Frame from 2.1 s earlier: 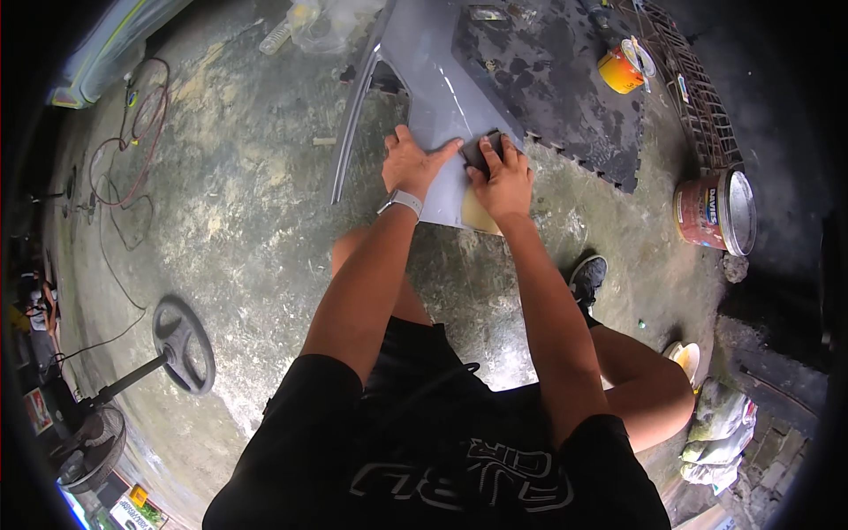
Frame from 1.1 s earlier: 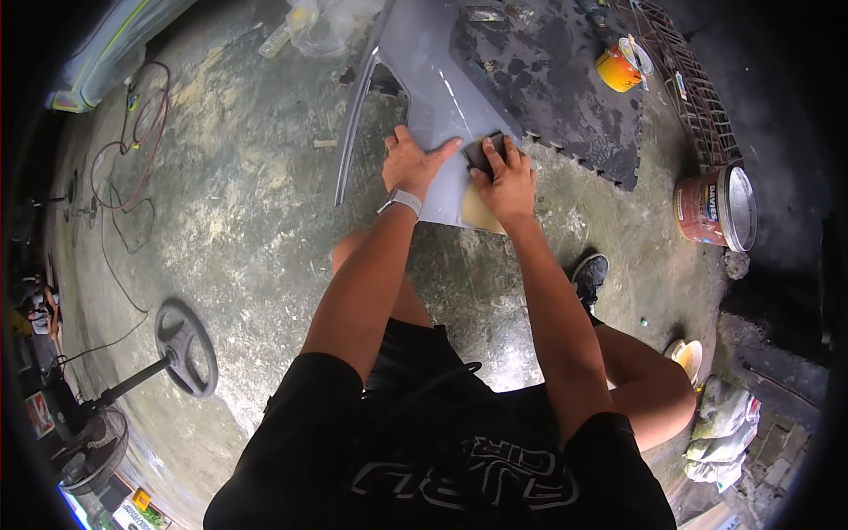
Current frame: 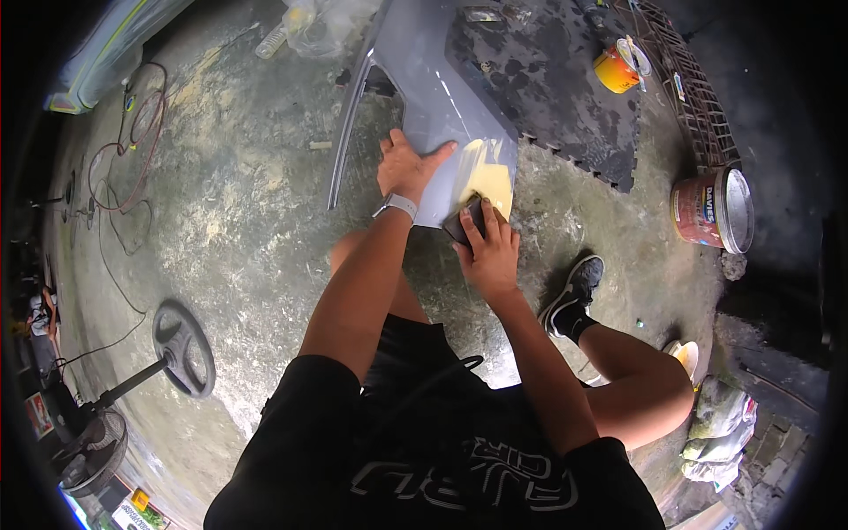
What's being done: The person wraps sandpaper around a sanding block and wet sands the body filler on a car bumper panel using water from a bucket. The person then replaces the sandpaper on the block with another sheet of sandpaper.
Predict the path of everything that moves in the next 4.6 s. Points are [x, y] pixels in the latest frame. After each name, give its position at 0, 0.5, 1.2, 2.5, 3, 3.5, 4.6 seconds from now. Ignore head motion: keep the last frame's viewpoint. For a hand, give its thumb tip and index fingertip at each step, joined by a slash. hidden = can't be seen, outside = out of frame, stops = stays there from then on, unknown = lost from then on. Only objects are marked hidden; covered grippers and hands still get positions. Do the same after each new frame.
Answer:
sanding block wrapped in dark sandpaper: [468, 221] [470, 221] [502, 156] [491, 226] [490, 222] [490, 226] [477, 187]
right hand: [460, 235]/[464, 201] [465, 233]/[469, 199] [488, 183]/[501, 152] [483, 238]/[491, 206] [483, 235]/[490, 203] [483, 239]/[490, 206] [471, 208]/[476, 175]

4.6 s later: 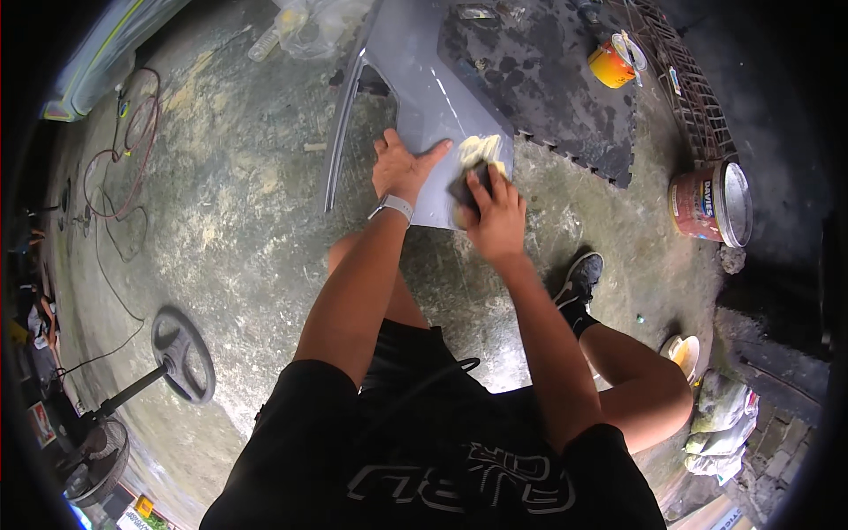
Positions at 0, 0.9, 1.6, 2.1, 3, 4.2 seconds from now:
sanding block wrapped in dark sandpaper: [472, 185] hidden [507, 154] [508, 155] [493, 213] [473, 192]
right hand: [466, 207]/[470, 174] [461, 231]/[466, 198] [492, 179]/[503, 148] [498, 175]/[509, 145] [485, 231]/[494, 198] [467, 217]/[472, 182]

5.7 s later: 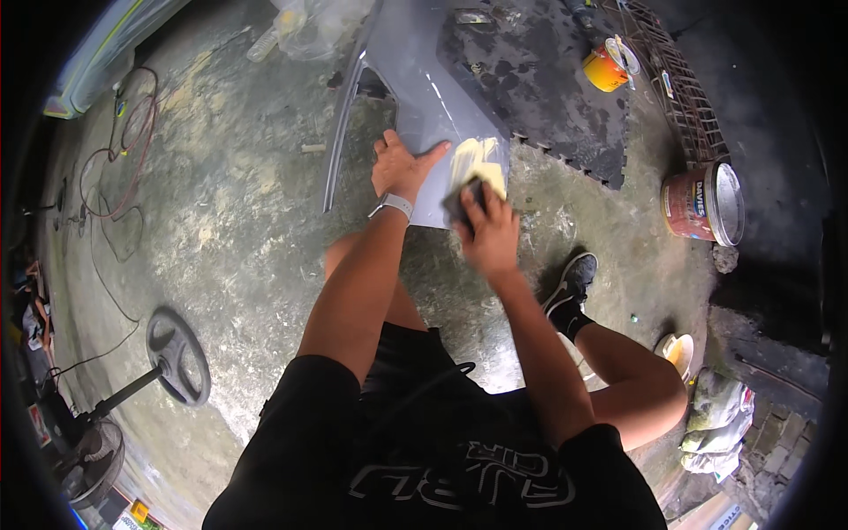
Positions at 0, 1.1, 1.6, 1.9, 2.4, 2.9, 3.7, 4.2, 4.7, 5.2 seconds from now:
sanding block wrapped in dark sandpaper: [466, 203] [487, 214] [485, 207] [480, 163] [483, 182] [496, 162] [494, 184] [490, 215] [484, 215] [477, 216]
right hand: [460, 221]/[466, 187] [474, 227]/[484, 196] [473, 220]/[485, 188] [467, 188]/[479, 157] [469, 206]/[480, 172] [482, 186]/[494, 154] [482, 203]/[495, 172] [480, 232]/[491, 199] [476, 236]/[486, 202] [469, 234]/[479, 201]

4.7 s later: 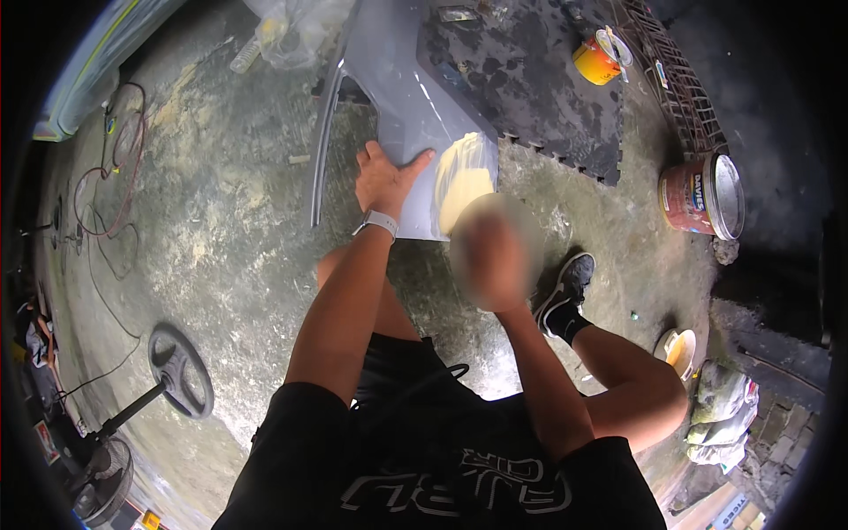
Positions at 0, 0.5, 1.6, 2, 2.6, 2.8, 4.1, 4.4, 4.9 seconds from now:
gray car bumper panel: [405, 102] hidden [411, 101] [414, 113] [417, 121] [416, 123] [408, 85] [408, 89] [418, 78]
sanding block wrapped in dark sandpaper: [474, 227] [469, 227] [464, 260] [560, 191] [524, 109] [542, 143] [563, 152] stops
right hand: [469, 244]/[478, 209] [461, 242]/[470, 209] [460, 283]/[460, 249] [559, 209]/[558, 176] [522, 115]/[519, 93] [533, 132]/[528, 109] [435, 179]/[433, 175] [431, 176]/[428, 172] [424, 178]/[420, 173]

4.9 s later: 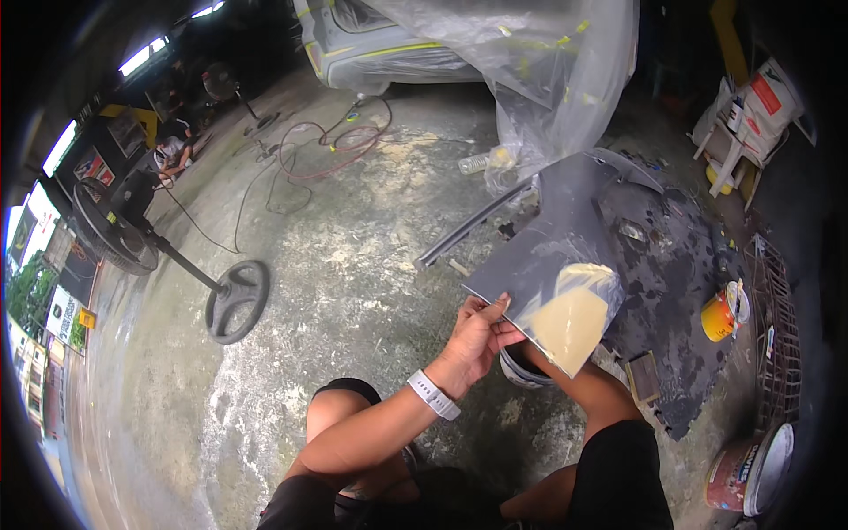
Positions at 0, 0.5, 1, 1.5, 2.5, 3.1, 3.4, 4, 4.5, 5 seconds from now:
gray car bumper panel: [563, 238] [559, 237] [559, 235] [554, 250] [545, 286] [546, 250] [548, 251] [561, 263] [554, 260] [553, 257]
yellow-brown sandpaper sheet: hidden hidden hidden [583, 343] [617, 297] [619, 288] [654, 296] [636, 332] stops
left hand: [502, 289]/[497, 296] [503, 289]/[497, 294] [501, 289]/[502, 292] [489, 293]/[495, 294] [485, 341]/[484, 339] [476, 286]/[473, 284] [472, 296]/[477, 294] [485, 310]/[491, 310] [499, 320]/[497, 317] [503, 316]/[498, 314]
right hand: [526, 343]/[525, 339] [521, 339]/[519, 334] [525, 333]/[522, 325] [592, 313]/[587, 300] [639, 276]/[635, 268] [622, 295]/[612, 297] [654, 300]/[649, 297] unknown

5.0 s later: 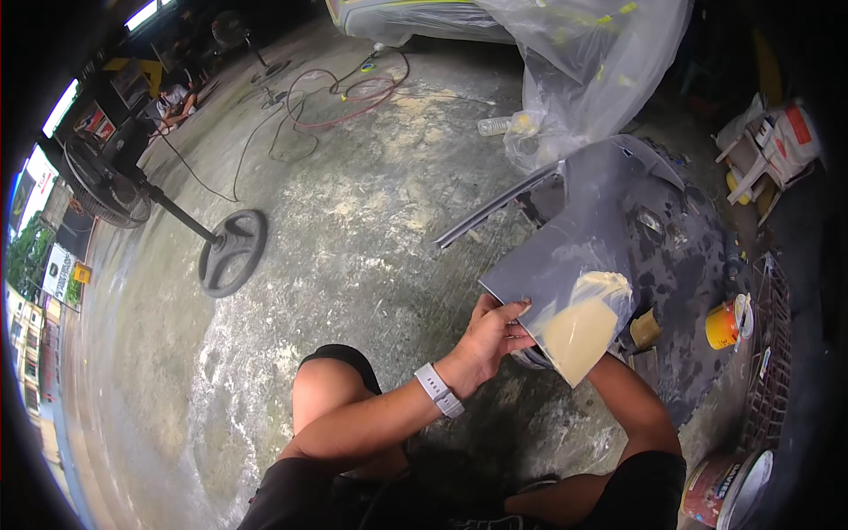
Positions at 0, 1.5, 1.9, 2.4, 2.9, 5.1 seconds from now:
gray car bumper panel: [586, 241] [582, 249] [572, 268] [569, 264] [599, 245] [585, 238]
black sanding block: hidden hidden [641, 298] [611, 283] [568, 298] [643, 312]
left hand: [525, 297]/[518, 293] [506, 302]/[507, 298] [505, 325]/[499, 318] [508, 322]/[466, 289] [564, 336]/[556, 280] [522, 268]/[483, 241]

